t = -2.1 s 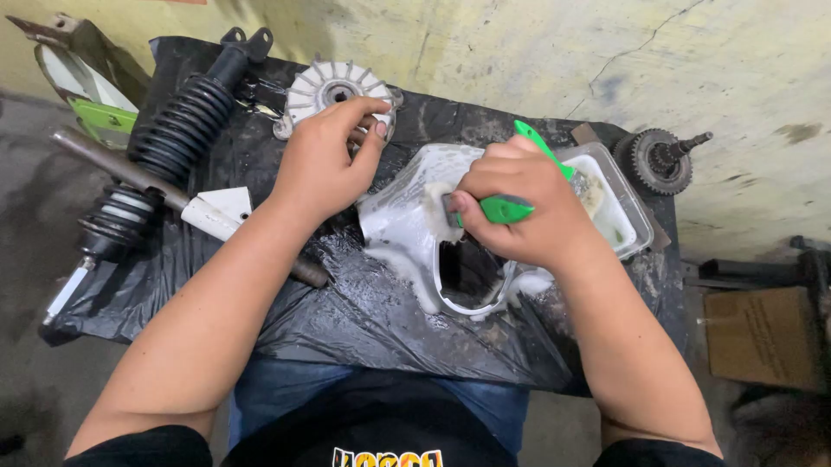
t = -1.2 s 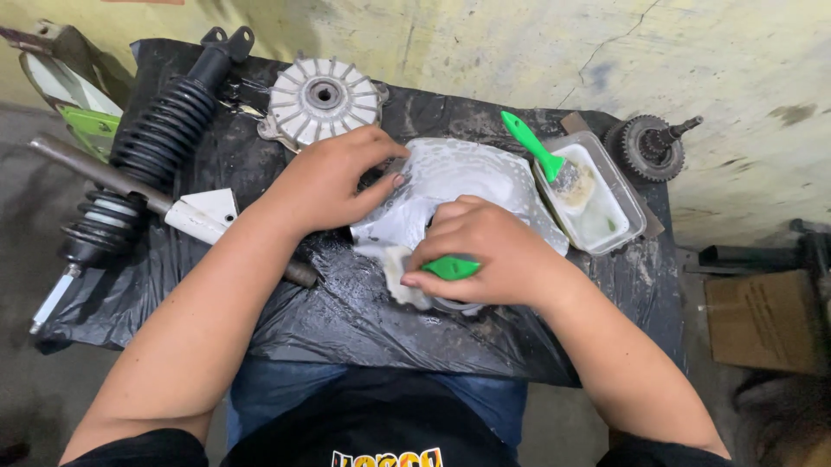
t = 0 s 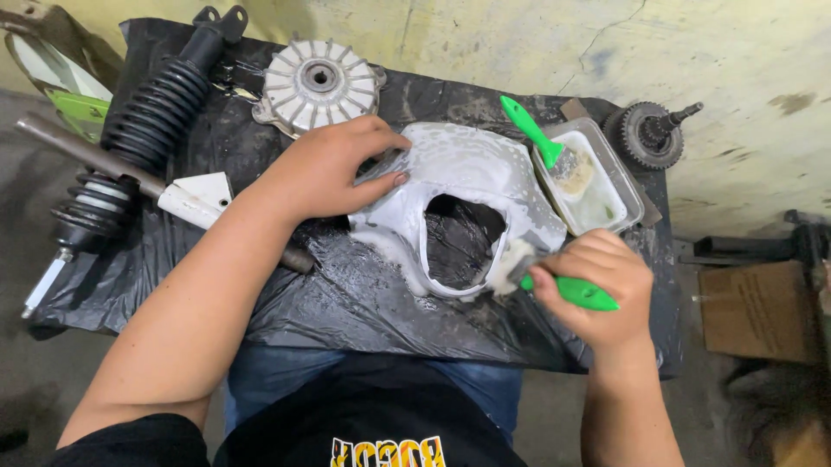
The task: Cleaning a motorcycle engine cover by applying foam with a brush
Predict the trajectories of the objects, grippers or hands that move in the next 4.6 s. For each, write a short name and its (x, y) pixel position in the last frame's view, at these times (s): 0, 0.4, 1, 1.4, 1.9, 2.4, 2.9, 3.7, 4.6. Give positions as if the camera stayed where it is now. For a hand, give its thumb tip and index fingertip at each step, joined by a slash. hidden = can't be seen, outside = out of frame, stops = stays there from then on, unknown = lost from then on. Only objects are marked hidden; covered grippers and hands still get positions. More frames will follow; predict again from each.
green-handled paintbrush: (551, 282) (537, 303) (477, 322) (480, 317) (447, 284) (475, 212) (537, 144) (601, 156) (608, 167)
left hand: (401, 178)/(406, 148) (400, 179)/(405, 147) (400, 179)/(405, 146) (399, 179)/(404, 148) (398, 178)/(403, 148) (397, 178)/(402, 148) (397, 180)/(402, 146) (403, 201)/(415, 145) (401, 210)/(420, 145)
right hand: (526, 274)/(534, 279) (513, 291)/(515, 297) (451, 314)/(455, 316) (459, 303)/(464, 313) (420, 280)/(427, 279) (447, 209)/(454, 213) (538, 118)/(526, 138) (611, 120)/(579, 155) (628, 130)/(590, 161)

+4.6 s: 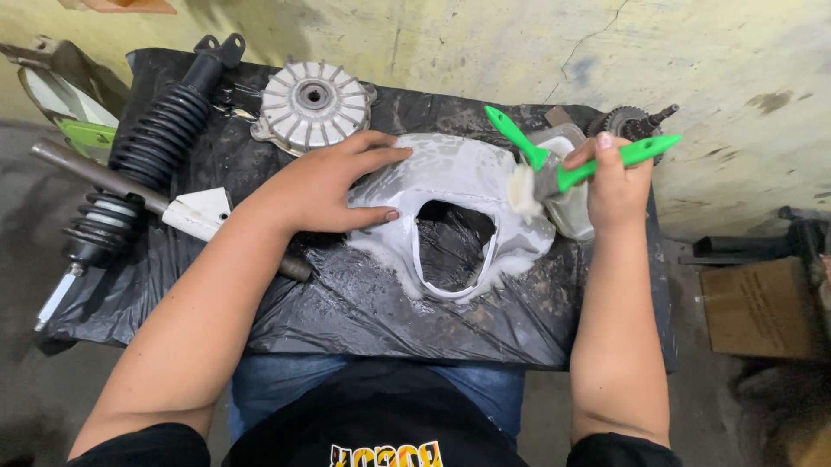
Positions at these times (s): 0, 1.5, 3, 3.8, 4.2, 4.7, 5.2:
green-handled paintbrush: (590, 169) (573, 165) (555, 195) (520, 152) (476, 105) (450, 123) (458, 109)
left hand: (392, 216)/(408, 154) (394, 217)/(408, 163) (390, 187)/(400, 150) (393, 203)/(396, 150) (390, 216)/(394, 145) stops
right hand: (605, 132)/(573, 164) (590, 135)/(563, 158) (539, 165)/(535, 195) (504, 125)/(530, 158) (459, 77)/(498, 125) (427, 96)/(435, 133) (437, 76)/(481, 116)

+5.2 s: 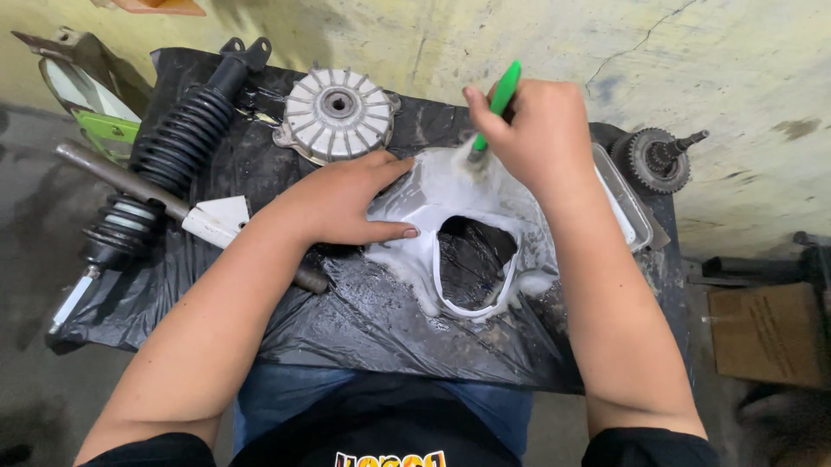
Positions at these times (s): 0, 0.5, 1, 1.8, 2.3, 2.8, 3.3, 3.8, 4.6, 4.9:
green-handled paintbrush: (488, 127) (517, 139) (541, 133) (508, 146) (509, 137) (535, 141) (530, 146) (534, 152) (495, 172) (521, 157)
right hand: (469, 92)/(511, 136) (503, 103)/(496, 147) (530, 103)/(540, 139) (496, 110)/(516, 156) (502, 109)/(492, 136) (531, 98)/(527, 144) (522, 117)/(540, 151) (528, 122)/(543, 158) (487, 152)/(483, 162) (512, 135)/(508, 158)

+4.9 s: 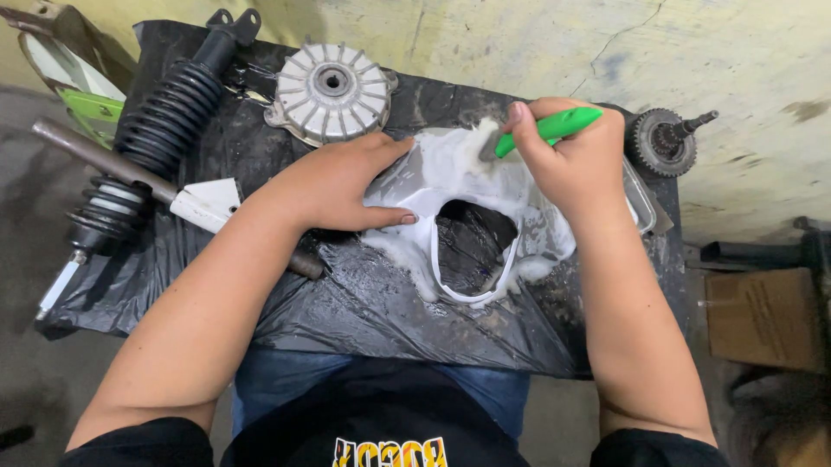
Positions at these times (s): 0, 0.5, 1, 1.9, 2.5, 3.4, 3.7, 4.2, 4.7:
green-handled paintbrush: (523, 137) (491, 128) (513, 172) (590, 149) (506, 154) (520, 116) (545, 142) (594, 149) (588, 131)
right hand: (515, 114)/(510, 139) (477, 128)/(477, 121) (499, 171)/(494, 174) (597, 116)/(571, 136) (510, 127)/(492, 148) (506, 71)/(514, 120) (542, 105)/(528, 146) (606, 111)/(585, 139) (602, 106)/(584, 127)

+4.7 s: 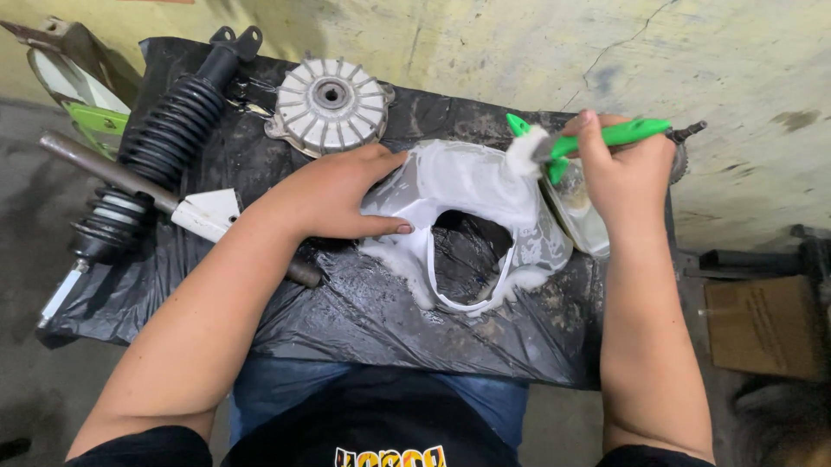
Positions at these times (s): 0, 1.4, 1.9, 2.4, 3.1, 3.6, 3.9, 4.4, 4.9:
green-handled paintbrush: (580, 143) (518, 148) (542, 142) (546, 140) (536, 158) (548, 158) (552, 144) (595, 129) (527, 153)
right hand: (593, 118)/(576, 139) (517, 111)/(498, 147) (543, 100)/(536, 139) (549, 102)/(552, 143) (541, 121)/(519, 155) (560, 125)/(532, 151) (545, 131)/(540, 133) (602, 109)/(583, 116) (524, 136)/(521, 152)

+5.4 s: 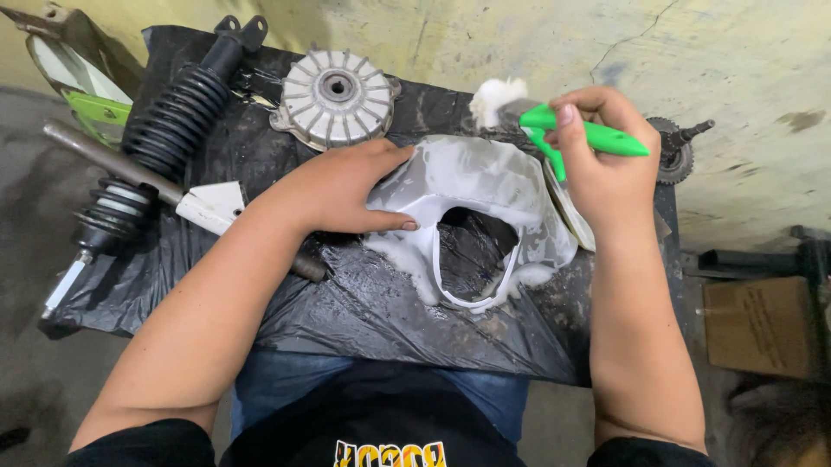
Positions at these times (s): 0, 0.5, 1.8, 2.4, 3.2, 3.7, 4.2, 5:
green-handled paintbrush: (556, 122) (492, 148) (534, 146) (546, 122) (505, 90) (504, 123) (506, 128) (508, 128)
right hand: (571, 109)/(552, 108) (498, 162)/(486, 151) (523, 121)/(557, 160) (536, 82)/(558, 129) (511, 54)/(493, 83) (497, 87)/(487, 122) (495, 109)/(510, 137) (508, 142)/(502, 125)

